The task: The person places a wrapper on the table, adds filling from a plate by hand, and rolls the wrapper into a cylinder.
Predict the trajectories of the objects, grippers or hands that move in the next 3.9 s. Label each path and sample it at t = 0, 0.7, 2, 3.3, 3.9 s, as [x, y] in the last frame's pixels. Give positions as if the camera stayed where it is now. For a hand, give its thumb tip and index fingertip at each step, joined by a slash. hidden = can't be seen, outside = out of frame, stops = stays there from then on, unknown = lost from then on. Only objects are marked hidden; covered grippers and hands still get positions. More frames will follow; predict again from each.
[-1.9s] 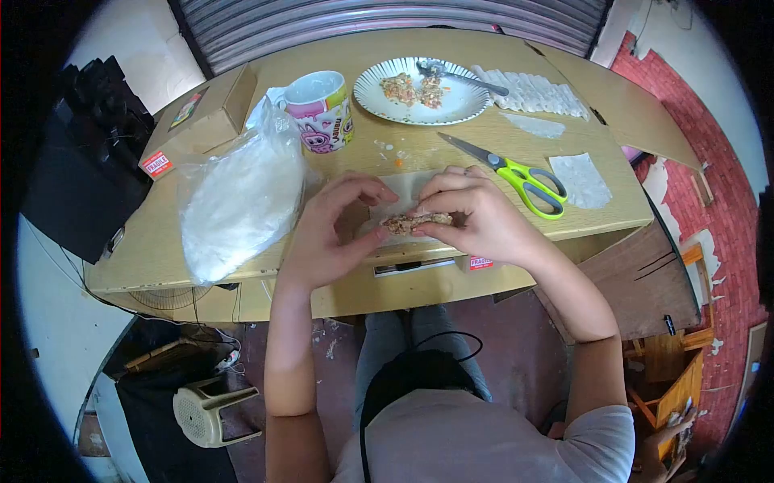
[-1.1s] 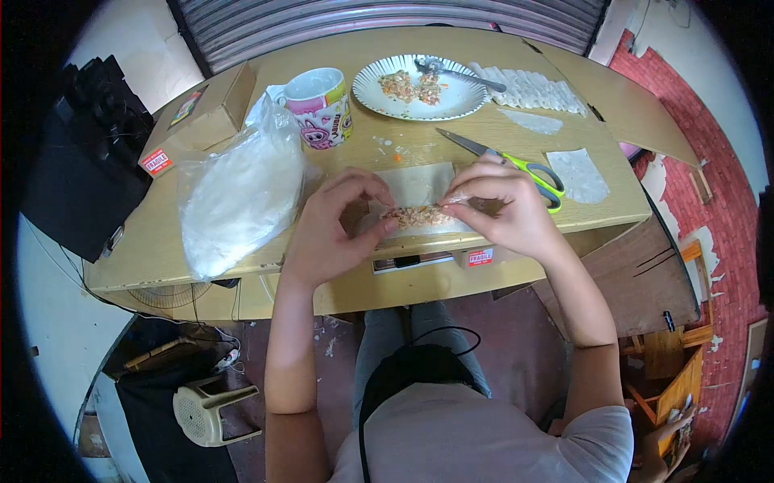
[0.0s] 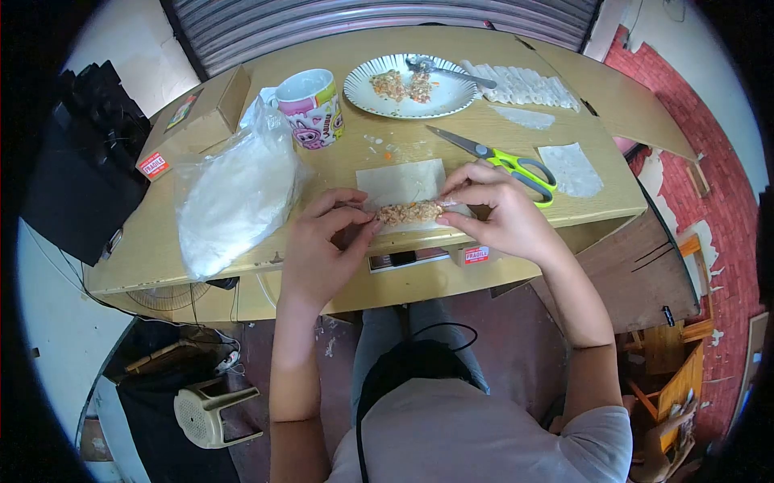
spring roll wrapper with filling: [405, 198] [404, 199] [404, 201] [372, 206] [374, 201]
left hand: [373, 231]/[368, 216] [359, 233]/[357, 224] [368, 235]/[372, 221] [348, 231]/[330, 224] [371, 222]/[354, 203]
right hand: [446, 223]/[442, 206] [456, 220]/[458, 210] [460, 221]/[460, 212] [393, 220]/[386, 213] [392, 221]/[386, 211]

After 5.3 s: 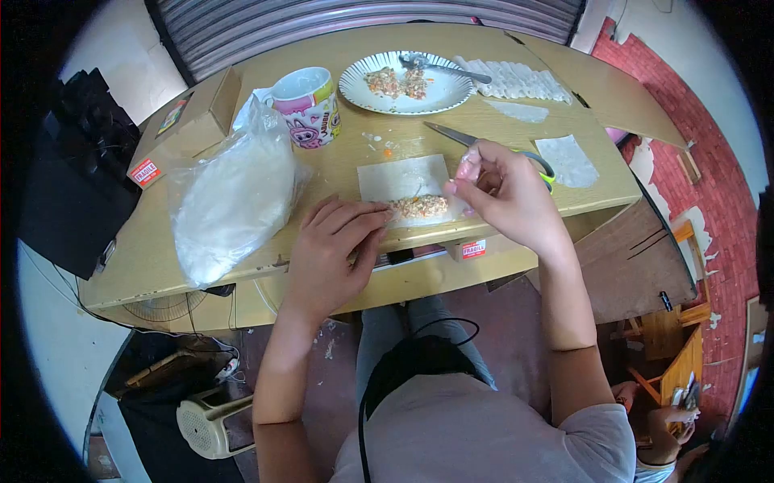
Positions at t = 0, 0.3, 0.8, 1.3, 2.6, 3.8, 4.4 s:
left hand: [375, 232]/[385, 215] [373, 233]/[382, 216] [374, 234]/[385, 216] [371, 238]/[382, 224] [389, 216]/[389, 210] [387, 195]/[386, 188] [387, 190]/[392, 186]
right hand: [450, 184]/[464, 179] [443, 199]/[452, 189] [445, 213]/[448, 198] [455, 237]/[447, 223] [441, 223]/[433, 209] [425, 178]/[417, 179] [438, 183]/[422, 187]

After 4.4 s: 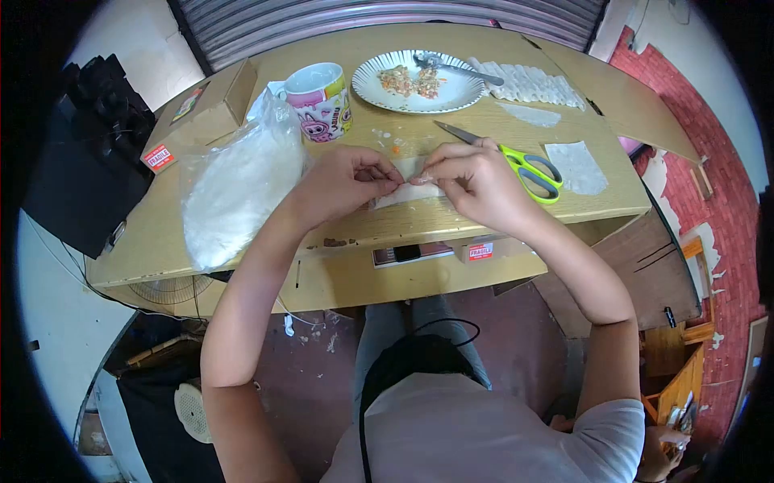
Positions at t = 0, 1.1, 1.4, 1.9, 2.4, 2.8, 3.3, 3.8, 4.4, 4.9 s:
spring roll wrapper with filling: [408, 191] [414, 189] [413, 186] [411, 183] [413, 179] [415, 177] [416, 171] [406, 188] stops
left hand: [393, 186]/[398, 182] [399, 204]/[396, 190] [394, 194]/[391, 189] [392, 186]/[385, 189] [396, 185]/[394, 170] [398, 182]/[395, 174] [395, 182]/[401, 170] [378, 185]/[389, 171] [394, 197]/[389, 174] [396, 199]/[392, 173]
right hand: [444, 182]/[428, 185] [438, 200]/[435, 186] [437, 194]/[435, 182] [437, 181]/[435, 177] [431, 171]/[428, 168] [440, 179]/[436, 176] [432, 166]/[430, 163] [426, 206]/[421, 195] [319, 77]/[332, 63] [265, 126]/[297, 117]

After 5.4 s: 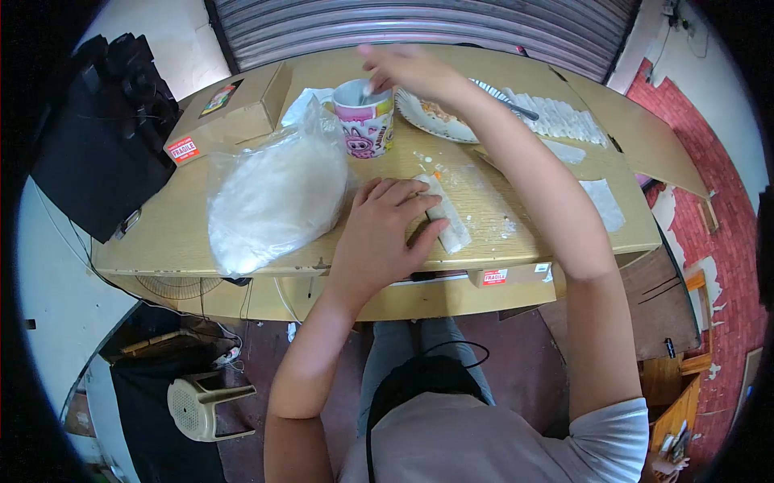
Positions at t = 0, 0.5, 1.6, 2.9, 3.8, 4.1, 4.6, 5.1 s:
right hand: [353, 51]/[363, 71] [478, 152]/[457, 168] [442, 206]/[442, 167] [307, 122]/[331, 122] [479, 84]/[444, 111] [500, 164]/[468, 181] [468, 200]/[465, 179] [461, 193]/[450, 178]

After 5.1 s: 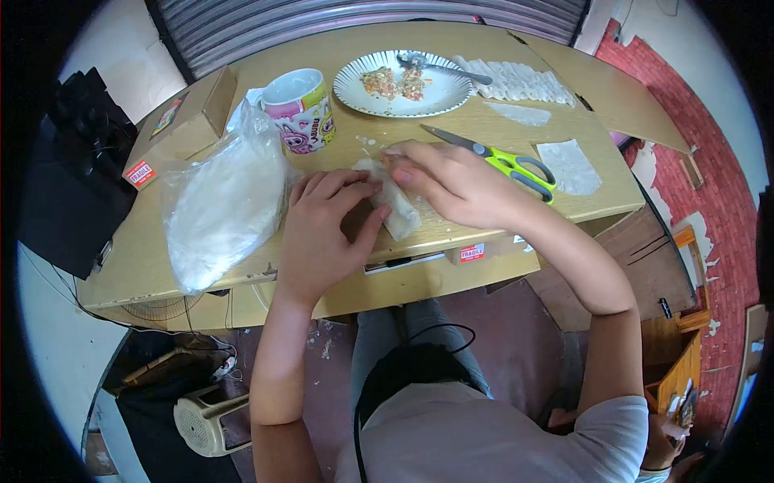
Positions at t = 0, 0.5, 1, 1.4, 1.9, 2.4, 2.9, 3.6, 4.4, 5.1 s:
spring roll wrapper with filling: [393, 200] [391, 199] [391, 200] [395, 205] [392, 202] [388, 197] [397, 201] [395, 201] [393, 193] [398, 174]
left hand: [378, 211]/[374, 188] [375, 211]/[373, 186] [376, 211]/[376, 186] [378, 211]/[374, 189] [378, 211]/[372, 187] [348, 192]/[376, 171] [368, 177]/[387, 172] [370, 194]/[370, 189] [371, 202]/[381, 183] [375, 189]/[388, 170]
right hand: [399, 174]/[390, 159] [431, 245]/[411, 212] [437, 245]/[418, 205] [395, 186]/[384, 159] [419, 208]/[400, 175] [394, 239]/[394, 220] [417, 231]/[413, 215] [434, 212]/[431, 203] [433, 191]/[413, 179] [423, 179]/[416, 169]

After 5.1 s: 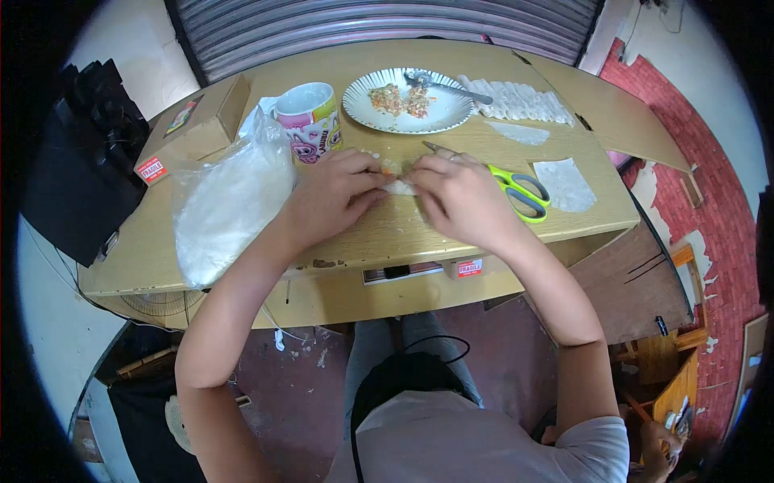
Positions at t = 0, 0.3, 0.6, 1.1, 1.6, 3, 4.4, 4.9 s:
spring roll wrapper with filling: [399, 187] [385, 182] [408, 146] [479, 89] [476, 90] [476, 100] [477, 93] [477, 93]
left hand: [377, 200]/[390, 183] [373, 186]/[380, 165] [370, 179]/[376, 142] [362, 173]/[366, 136] [361, 178]/[368, 144] [361, 186]/[371, 157] stops
right hand: [422, 192]/[416, 183] [400, 192]/[400, 175] [432, 157]/[431, 149] [477, 84]/[489, 92] [476, 85]/[487, 93] [465, 85]/[470, 81] [502, 121]/[487, 118] [483, 90]/[480, 85]

